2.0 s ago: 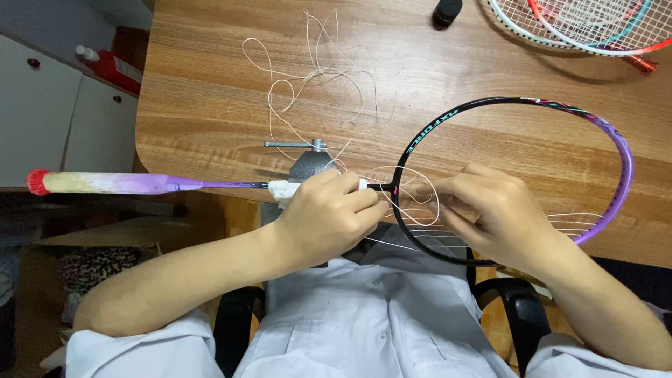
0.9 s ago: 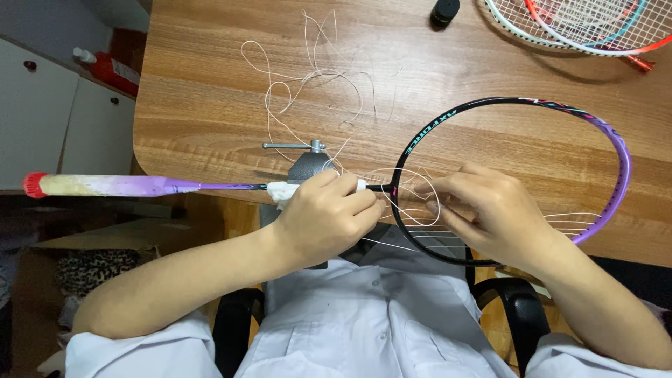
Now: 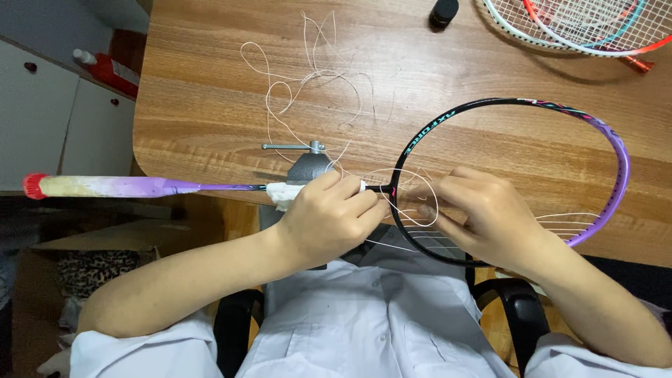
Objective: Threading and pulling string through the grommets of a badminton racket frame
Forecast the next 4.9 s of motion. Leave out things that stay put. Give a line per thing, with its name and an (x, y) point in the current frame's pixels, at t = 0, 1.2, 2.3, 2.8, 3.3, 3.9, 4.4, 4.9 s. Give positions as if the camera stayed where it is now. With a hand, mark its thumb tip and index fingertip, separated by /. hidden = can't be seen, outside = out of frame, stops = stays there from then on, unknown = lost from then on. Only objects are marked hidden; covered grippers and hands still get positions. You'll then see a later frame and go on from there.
right hand: (421, 212)/(414, 202) (414, 214)/(408, 204) (416, 216)/(418, 217) stops

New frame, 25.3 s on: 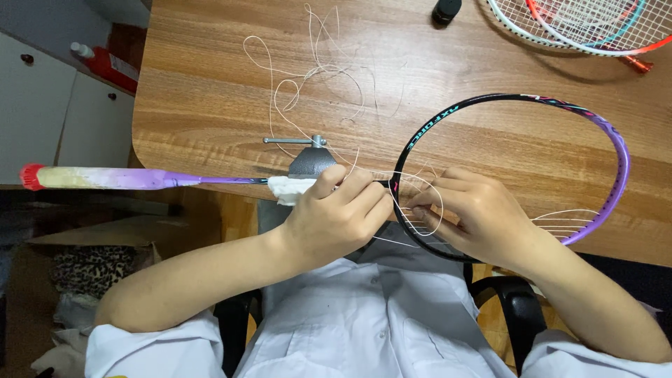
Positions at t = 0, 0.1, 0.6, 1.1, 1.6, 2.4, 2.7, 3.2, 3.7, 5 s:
right hand: (416, 210)/(416, 211) (416, 211)/(415, 211) (416, 211)/(416, 211) (416, 212)/(415, 210) (416, 210)/(415, 210) (417, 209)/(415, 209) (415, 210)/(413, 210) (417, 208)/(414, 209) (415, 210)/(414, 209) (406, 201)/(412, 200)

